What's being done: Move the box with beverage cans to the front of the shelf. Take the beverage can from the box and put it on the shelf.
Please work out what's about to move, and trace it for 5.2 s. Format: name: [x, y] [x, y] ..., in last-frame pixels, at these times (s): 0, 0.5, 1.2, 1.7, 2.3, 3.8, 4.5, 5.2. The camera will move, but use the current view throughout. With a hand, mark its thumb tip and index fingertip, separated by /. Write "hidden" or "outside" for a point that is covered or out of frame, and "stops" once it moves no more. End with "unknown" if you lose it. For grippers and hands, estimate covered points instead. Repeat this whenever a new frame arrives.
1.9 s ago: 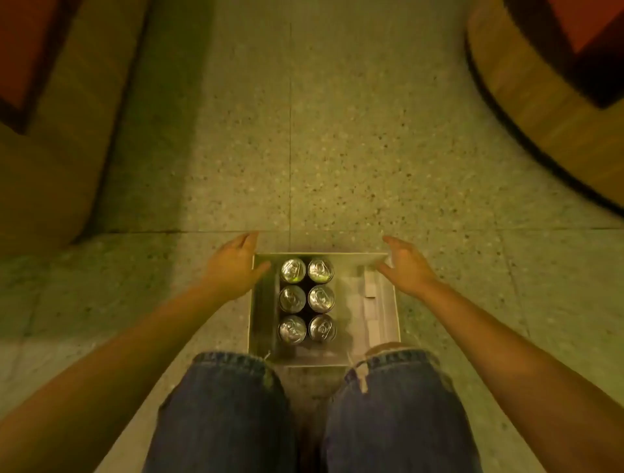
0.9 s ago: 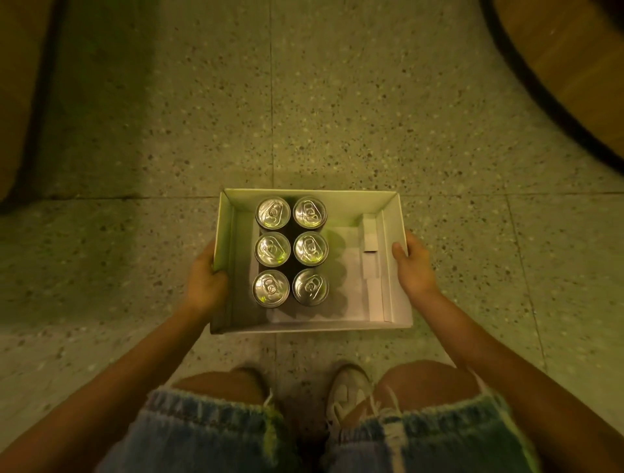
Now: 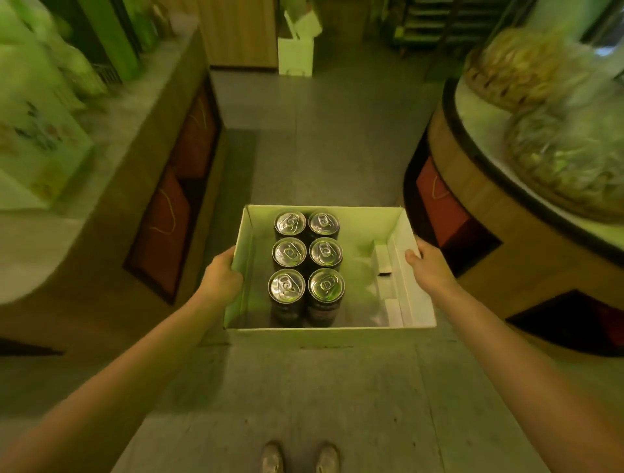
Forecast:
white cardboard box: [329, 273] [316, 175] [318, 27] outside outside outside outside [174, 30]
left hand: [240, 273]/[250, 249] [232, 153]/[237, 142] [257, 22]/[256, 13] outside outside outside outside [157, 34]/[160, 33]
right hand: [409, 247]/[402, 235] [401, 144]/[401, 138] [366, 7]/[362, 7] outside outside outside outside [191, 29]/[194, 28]

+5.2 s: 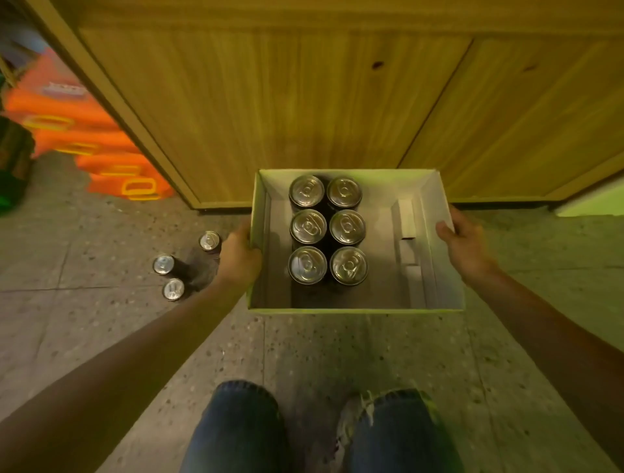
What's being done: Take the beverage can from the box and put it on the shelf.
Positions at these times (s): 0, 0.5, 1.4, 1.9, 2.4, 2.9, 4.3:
white cardboard box: [355, 242] [326, 263] [311, 247] stops
black Pepsi can: [308, 268] [308, 268] [308, 268] [308, 268] [308, 268] [287, 262] hidden
black Pepsi can: [348, 268] [348, 268] [348, 268] [348, 268] [348, 268] [302, 261] hidden
left hand: [257, 250]/[264, 228] [273, 261]/[273, 248] [256, 252]/[258, 237] [264, 244]/[252, 223] [296, 276]/[282, 248] [302, 273]/[283, 252] unknown
right hand: [435, 222]/[433, 204] [379, 246]/[376, 236] [357, 232]/[355, 224] [356, 228]/[367, 212] [307, 273]/[312, 251] [299, 274]/[311, 247] unknown

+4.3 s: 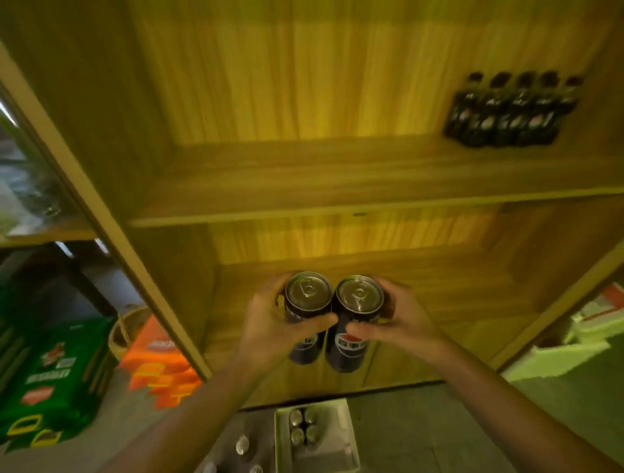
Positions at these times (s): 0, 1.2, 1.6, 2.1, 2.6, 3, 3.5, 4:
black Pepsi can: [307, 317] [370, 120] [368, 128] [363, 134] [356, 137] [345, 131] [347, 125] [346, 124]
black Pepsi can: [353, 322] [399, 122] [393, 134] [389, 138] [383, 138] [370, 134] [370, 128] [373, 124]
left hand: [340, 325]/[314, 280] [390, 104]/[361, 98] [387, 117]/[362, 108] [371, 155]/[337, 145] [365, 163]/[333, 147] [354, 157]/[324, 140] [352, 155]/[318, 138] [339, 181]/[309, 156]
right hand: [350, 334]/[347, 286] [392, 111]/[389, 94] [387, 125]/[384, 110] [390, 144]/[394, 142] [377, 149]/[389, 152] [362, 155]/[384, 141] [367, 153]/[389, 133] [367, 171]/[378, 133]

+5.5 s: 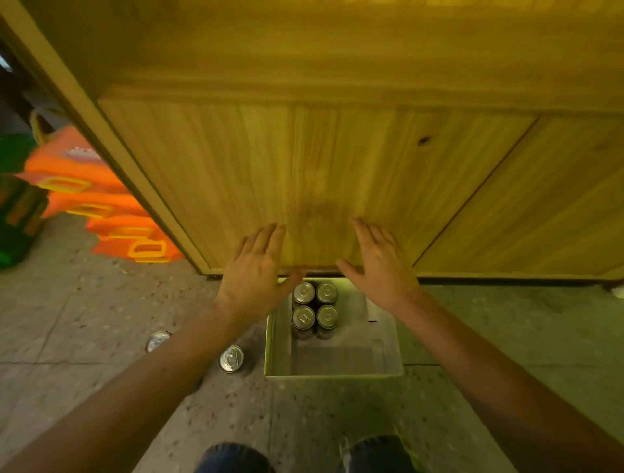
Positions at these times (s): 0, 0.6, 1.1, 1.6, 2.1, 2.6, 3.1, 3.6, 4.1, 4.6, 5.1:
black Pepsi can: [303, 321] [303, 322] [302, 318] [295, 199] hidden hidden hidden hidden hidden hidden hidden
black Pepsi can: [327, 320] [326, 321] [327, 318] [363, 198] hidden hidden hidden hidden hidden hidden hidden
left hand: [307, 271]/[283, 228] [316, 333]/[297, 304] [315, 327]/[300, 305] [330, 227]/[299, 178] unknown
right hand: [334, 260]/[351, 218] [320, 333]/[337, 307] [315, 328]/[330, 307] [337, 220]/[365, 185] unknown

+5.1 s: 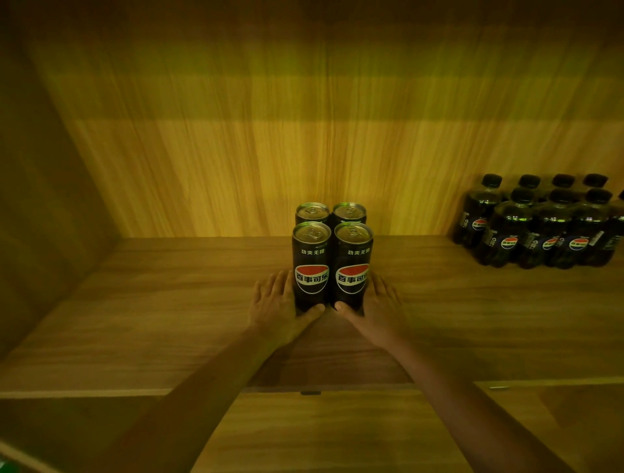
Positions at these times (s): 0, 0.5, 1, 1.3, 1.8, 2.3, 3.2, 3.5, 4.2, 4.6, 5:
black Pepsi can: [311, 267] [313, 250] stops
black Pepsi can: [352, 268] [351, 249] stops
black Pepsi can: outside outside outside outside outside outside outside outside outside outside [267, 395]
black Pepsi can: outside outside outside outside outside outside outside outside outside outside [343, 404]
left hand: [324, 302]/[293, 263] [309, 308]/[273, 266] [207, 357]/[173, 288] [63, 471]/[57, 360] outside outside outside outside outside outside [318, 374]/[294, 300]
right hand: [334, 300]/[363, 266] [340, 301]/[375, 264] [286, 327]/[318, 262] [135, 464]/[194, 360] outside outside outside outside outside outside [322, 347]/[347, 302]

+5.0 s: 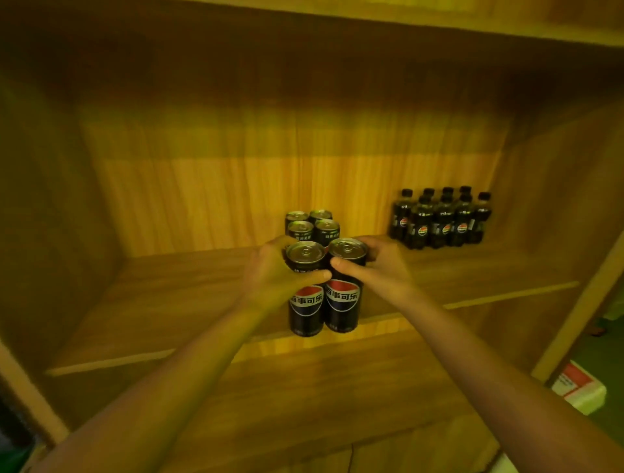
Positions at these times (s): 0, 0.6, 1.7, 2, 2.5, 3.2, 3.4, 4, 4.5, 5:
black Pepsi can: [306, 289] [313, 267] [305, 272] [304, 270] [307, 266] [307, 266] [307, 266] hidden hidden hidden
black Pepsi can: [344, 285] [341, 263] [332, 270] [331, 269] [335, 263] [335, 263] [335, 263] hidden hidden hidden
left hand: [330, 276]/[309, 248] [329, 260]/[307, 242] [314, 296]/[286, 276] [314, 296]/[285, 275] [301, 294]/[268, 262] [123, 362]/[94, 299] [18, 445]/outside outside outside outside
right hand: [330, 261]/[338, 244] [327, 254]/[329, 236] [324, 294]/[337, 273] [323, 293]/[338, 267] [346, 267]/[363, 228] [154, 346]/[180, 285] [58, 416]/[116, 334] outside outside outside

